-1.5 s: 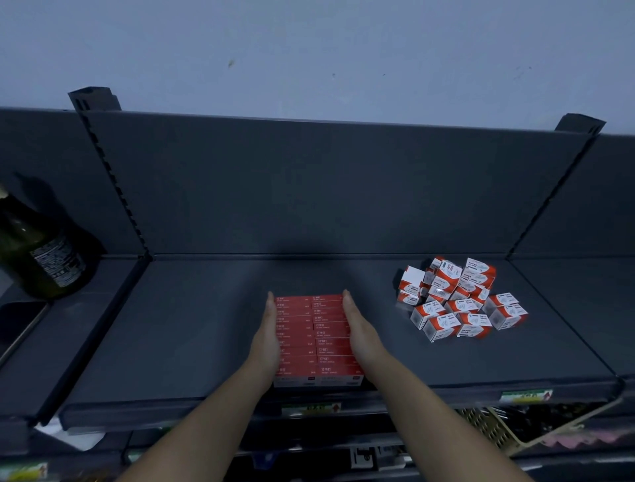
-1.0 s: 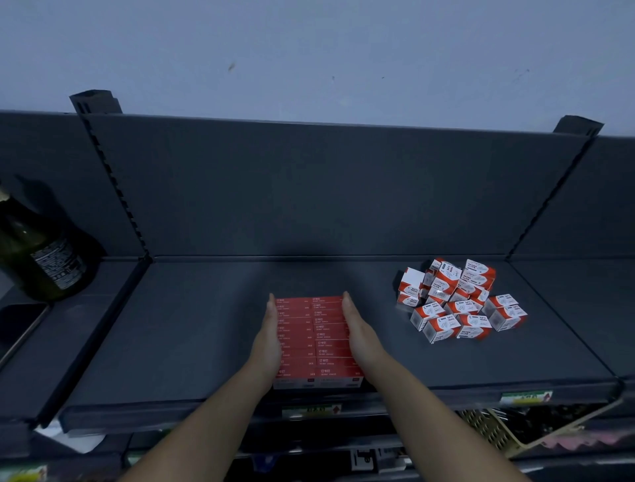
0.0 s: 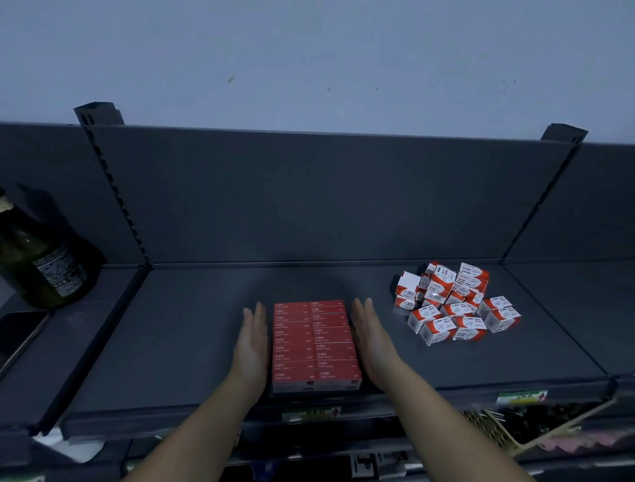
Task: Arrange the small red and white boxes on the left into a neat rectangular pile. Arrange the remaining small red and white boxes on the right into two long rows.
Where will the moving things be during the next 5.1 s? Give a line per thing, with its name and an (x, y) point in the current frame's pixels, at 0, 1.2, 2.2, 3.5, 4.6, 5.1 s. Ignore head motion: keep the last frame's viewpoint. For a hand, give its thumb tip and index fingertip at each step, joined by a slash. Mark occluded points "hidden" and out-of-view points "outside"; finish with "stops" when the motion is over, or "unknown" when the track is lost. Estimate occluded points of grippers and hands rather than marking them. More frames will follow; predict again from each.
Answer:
red and white paper clip box: (438, 331) (438, 331) hidden (455, 323) (489, 349) (501, 348)
red and white paper clip box: (469, 328) (469, 328) hidden (459, 325) (503, 350) (517, 344)
left hand: (255, 305)/(264, 304) (296, 292)/(292, 260) (401, 319)/(391, 283) (421, 334)/(441, 300) (471, 344)/(473, 334) (487, 344)/(481, 331)
right hand: (363, 296)/(341, 304) (339, 307)/(351, 272) (437, 316)/(441, 280) (472, 351)/(462, 318) (506, 344)/(494, 333) (522, 338)/(513, 331)

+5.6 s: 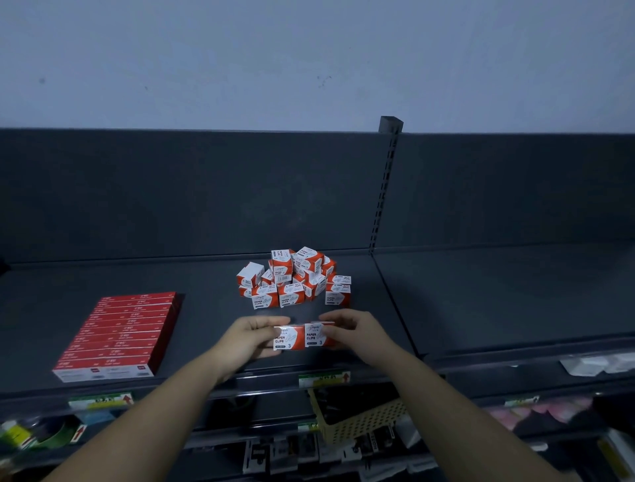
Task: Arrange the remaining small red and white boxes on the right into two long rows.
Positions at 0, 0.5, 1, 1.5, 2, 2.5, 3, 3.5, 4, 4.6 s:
red and white paper clip box: (289, 337) (285, 347) (290, 349) (302, 350) stops
red and white paper clip box: (319, 334) (315, 342) (322, 348) (332, 348) stops
red and white paper clip box: (337, 294) (337, 294) (337, 294) (337, 294) (337, 294) (337, 294) (337, 294) (337, 294) (336, 295) (331, 306)
left hand: (279, 331)/(290, 322) (279, 352)/(287, 333) (282, 359)/(292, 340) (294, 361)/(303, 340) (294, 358)/(303, 339) (296, 364)/(302, 343) (279, 320)/(286, 314) (278, 309)/(284, 291) (281, 301)/(284, 280) (295, 299)/(290, 288)
right hand: (321, 330)/(319, 320) (316, 346)/(313, 320) (324, 354)/(319, 339) (336, 354)/(330, 340) (333, 352)/(330, 339) (333, 356)/(329, 337) (353, 319)/(347, 309) (348, 303)/(347, 285) (344, 304)/(346, 287) (337, 305)/(338, 293)

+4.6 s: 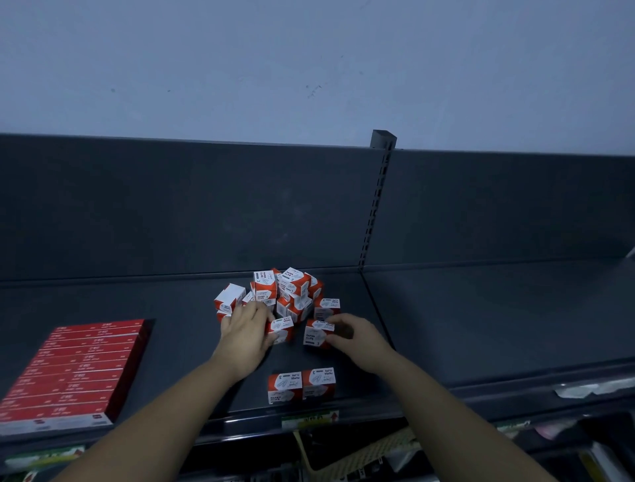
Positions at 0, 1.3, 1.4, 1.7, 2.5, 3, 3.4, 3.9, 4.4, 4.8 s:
red and white paper clip box: (281, 329) (279, 329) (278, 331) (278, 333) (280, 342) (277, 360) (288, 360) (287, 363) stops
red and white paper clip box: (319, 334) (315, 326) (314, 328) (316, 327) (315, 343) (322, 354) (318, 356) (317, 360) stops
left hand: (278, 327)/(274, 314) (265, 327)/(277, 306) (264, 329)/(275, 307) (263, 329)/(275, 306) (267, 351)/(274, 331) (260, 372)/(273, 353) (274, 355)/(287, 354) (275, 357)/(289, 355) stops
right hand: (325, 335)/(326, 320) (327, 321)/(319, 309) (326, 322)/(318, 310) (327, 322)/(318, 307) (320, 344)/(317, 325) (331, 359)/(324, 341) (329, 350)/(318, 347) (329, 357)/(319, 352) (329, 358)/(316, 355) (330, 359)/(319, 343)

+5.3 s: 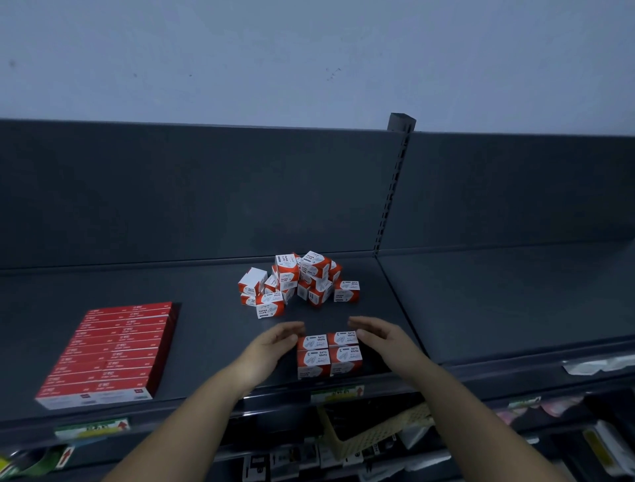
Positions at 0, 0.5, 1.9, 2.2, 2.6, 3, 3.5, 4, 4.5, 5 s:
red and white paper clip box: (286, 266) (286, 265) (295, 258) (297, 260) (298, 261) (298, 259) (303, 260) (313, 285) (306, 317) (305, 323)
red and white paper clip box: (315, 264) (315, 264) (333, 256) (329, 260) (329, 261) (331, 258) (335, 262) (345, 286) (337, 317) (339, 321)
left hand: (294, 338)/(303, 328) (286, 283)/(291, 278) (313, 273)/(299, 239) (306, 275)/(299, 248) (303, 280)/(300, 254) (304, 279)/(301, 252) (311, 277)/(305, 247) (304, 274)/(310, 266) (299, 315)/(303, 305) (295, 314)/(305, 312)
right hand: (358, 331)/(348, 319) (355, 289)/(347, 283) (328, 277)/(335, 251) (330, 272)/(331, 251) (329, 269)/(328, 252) (331, 268)/(330, 245) (337, 269)/(334, 248) (350, 280)/(343, 273) (340, 315)/(337, 305) (344, 313)/(335, 311)

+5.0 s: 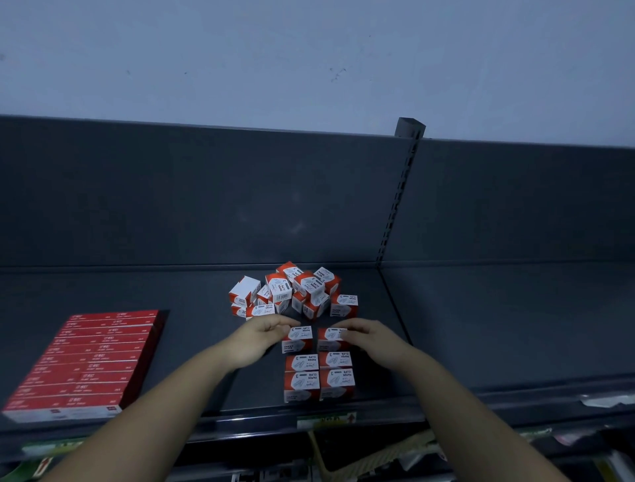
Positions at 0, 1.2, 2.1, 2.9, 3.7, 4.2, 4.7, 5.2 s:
red and white paper clip box: (279, 287) (279, 287) (279, 287) (278, 284) (282, 283) (273, 270) (289, 286) (299, 291)
red and white paper clip box: (309, 284) (309, 284) (309, 284) (309, 284) (312, 290) (335, 278) (330, 278) (330, 288)
left hand: (287, 330)/(298, 327) (295, 341)/(307, 338) (287, 335)/(299, 332) (288, 294)/(264, 266) (292, 297)/(276, 260) (277, 288)/(280, 263) (291, 290)/(290, 275) (301, 297)/(304, 280)
right hand: (338, 332)/(330, 328) (340, 342)/(328, 337) (338, 339)/(328, 334) (334, 285)/(325, 283) (302, 301)/(310, 274) (318, 285)/(328, 266) (335, 296)/(334, 272) (334, 298)/(331, 279)

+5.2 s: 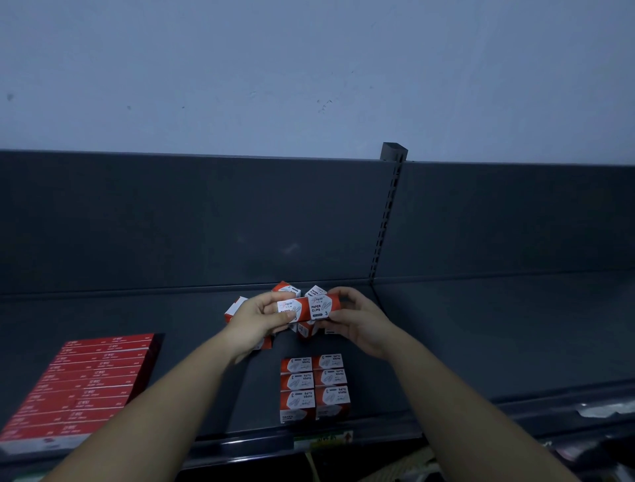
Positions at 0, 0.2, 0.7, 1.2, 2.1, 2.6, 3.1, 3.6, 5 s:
red and white paper clip box: (293, 310) (295, 311) (299, 327) (296, 344) (296, 351) stops
red and white paper clip box: (323, 306) (326, 307) (330, 327) (328, 341) (326, 349) stops
red and white paper clip box: (310, 323) (310, 323) (310, 323) (310, 323) (310, 323) (310, 323) (310, 323) (310, 323) (288, 314)
left hand: (295, 316)/(298, 299) (290, 307)/(300, 298) (289, 320)/(299, 309) (287, 346)/(299, 334) (283, 351)/(296, 345) (284, 349)/(297, 346) (283, 350)/(298, 345) (271, 339)/(282, 331) (288, 320)/(282, 302)
right hand: (327, 315)/(324, 297) (329, 317)/(327, 298) (330, 330)/(335, 315) (328, 349)/(327, 332) (335, 351)/(323, 344) (334, 346)/(323, 344) (335, 347)/(323, 345) (346, 347)/(333, 339) (333, 322)/(329, 309)

